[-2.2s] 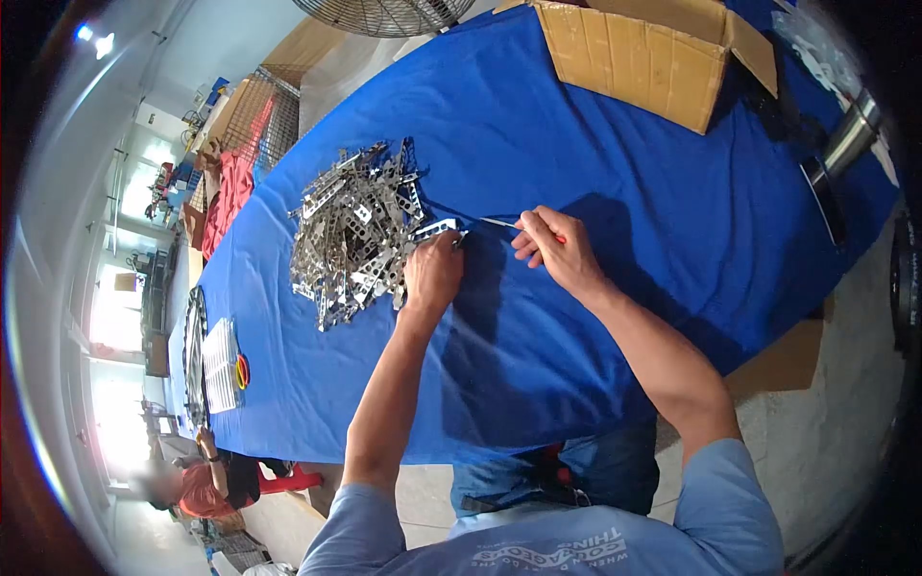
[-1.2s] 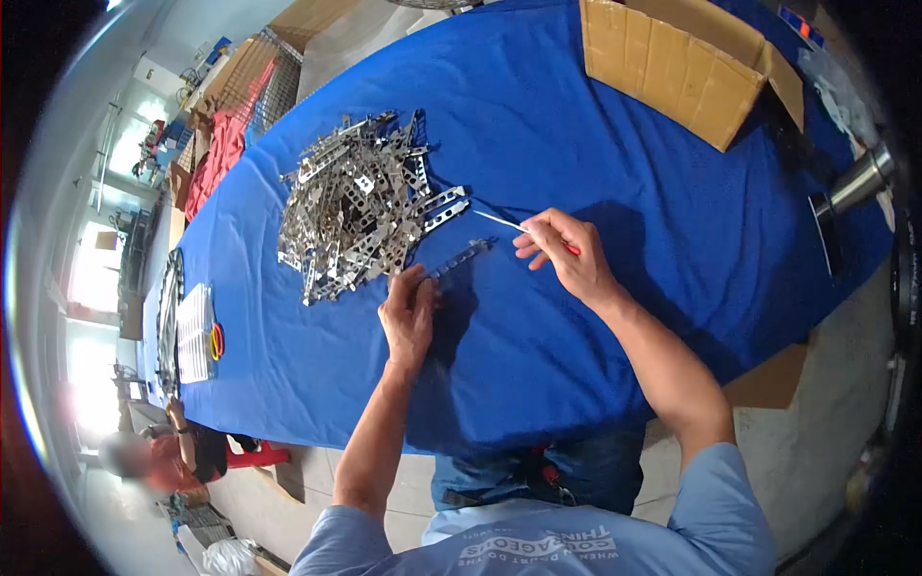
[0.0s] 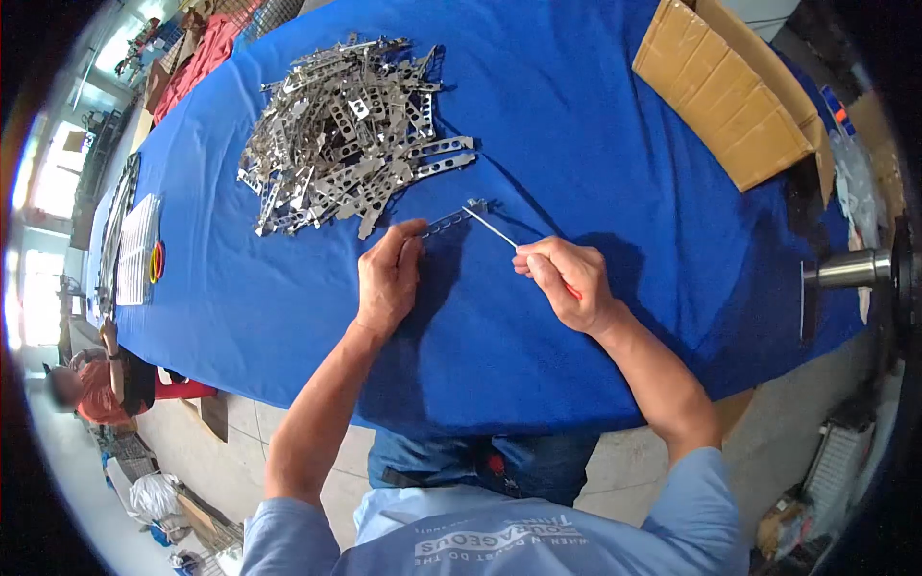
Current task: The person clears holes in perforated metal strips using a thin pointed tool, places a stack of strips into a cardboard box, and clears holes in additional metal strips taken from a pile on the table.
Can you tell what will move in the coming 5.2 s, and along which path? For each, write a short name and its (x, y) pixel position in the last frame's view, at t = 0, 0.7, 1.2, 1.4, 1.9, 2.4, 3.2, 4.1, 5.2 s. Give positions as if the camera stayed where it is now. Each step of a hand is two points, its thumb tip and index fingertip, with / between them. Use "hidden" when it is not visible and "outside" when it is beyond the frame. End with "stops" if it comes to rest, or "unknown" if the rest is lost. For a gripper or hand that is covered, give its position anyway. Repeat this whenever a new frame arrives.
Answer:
right hand: (532, 254)/(525, 257) (516, 270)/(516, 265) (524, 254)/(521, 250) (521, 260)/(517, 257) (526, 255)/(519, 253) (521, 257)/(520, 248) (525, 252)/(531, 260) stops

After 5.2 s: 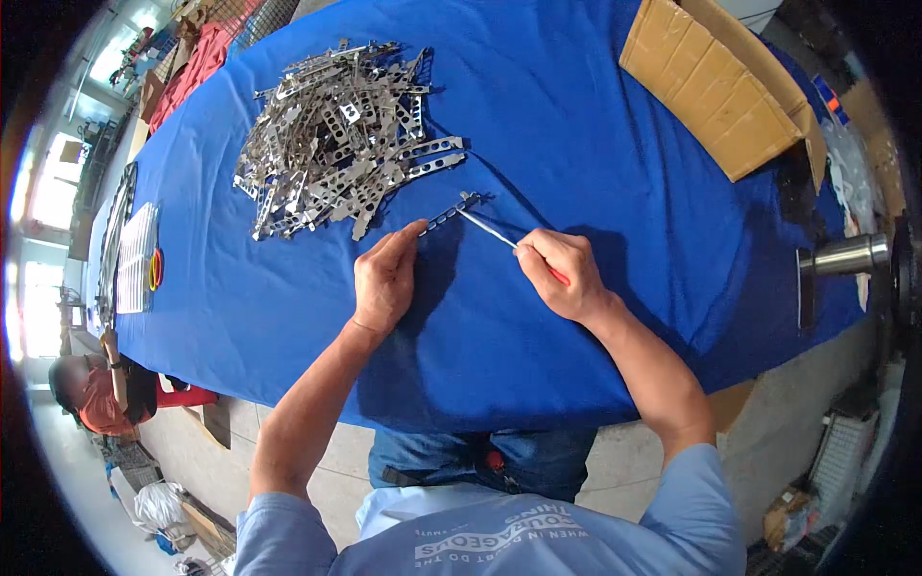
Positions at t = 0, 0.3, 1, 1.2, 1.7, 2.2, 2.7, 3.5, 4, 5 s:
right hand: (521, 247)/(529, 258) (518, 248)/(528, 260) (517, 246)/(522, 256) (521, 243)/(526, 251) (520, 246)/(527, 257) (518, 247)/(526, 257) (517, 243)/(525, 254) (506, 256)/(512, 250) (513, 261)/(510, 249) (517, 258)/(518, 256)

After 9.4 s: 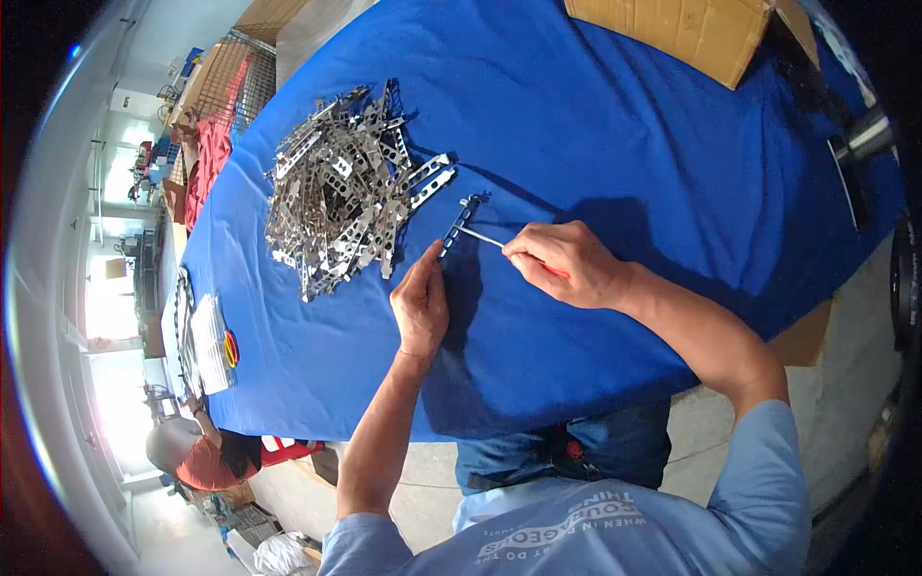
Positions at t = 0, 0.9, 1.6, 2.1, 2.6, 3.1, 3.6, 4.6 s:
thin red-handled metal file: (511, 249) (516, 242) (513, 248) (512, 245) (510, 246) (508, 249) (494, 258) (495, 260)

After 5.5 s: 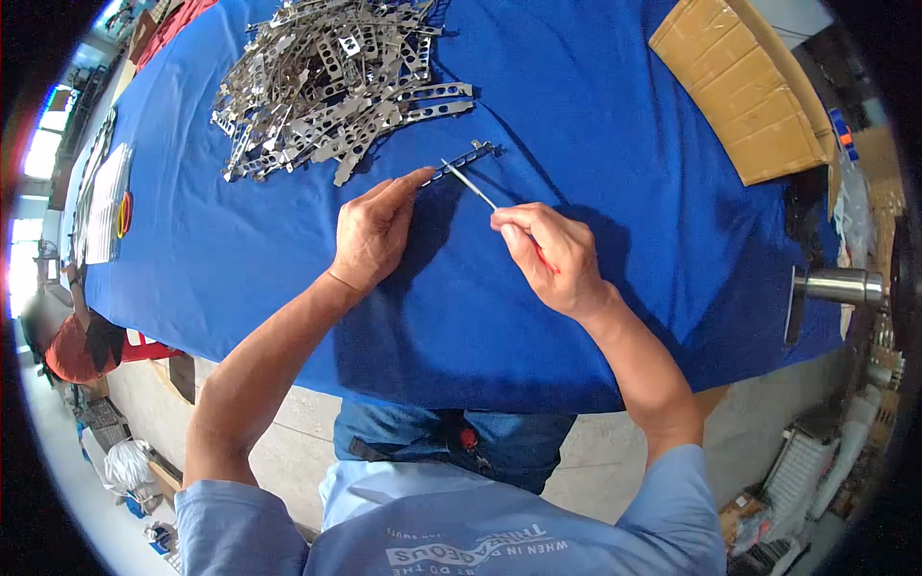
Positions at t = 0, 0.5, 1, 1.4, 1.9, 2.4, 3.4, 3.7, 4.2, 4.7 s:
thin red-handled metal file: (498, 212) (505, 215) (499, 219) (503, 220) (503, 210) (516, 205) (504, 212) (506, 213) (498, 216) (504, 210)
left hand: (410, 194)/(425, 172) (412, 192)/(430, 169) (411, 195)/(426, 173) (409, 192)/(422, 171) (411, 194)/(425, 173) (417, 180)/(433, 161) stops

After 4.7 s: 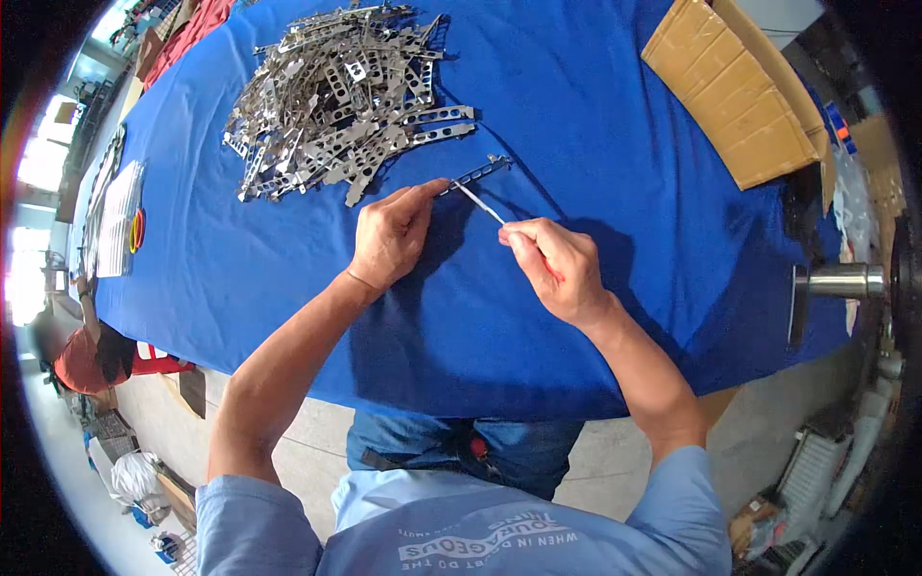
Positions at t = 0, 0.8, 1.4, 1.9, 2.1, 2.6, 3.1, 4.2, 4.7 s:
thin red-handled metal file: (506, 226) (504, 227) (500, 229) (508, 226) (502, 231) (497, 243) stops
right hand: (508, 241)/(511, 234) (506, 244)/(511, 237) (503, 243)/(505, 235) (509, 241)/(513, 236) (508, 244)/(511, 242) (495, 256)/(502, 249) stops

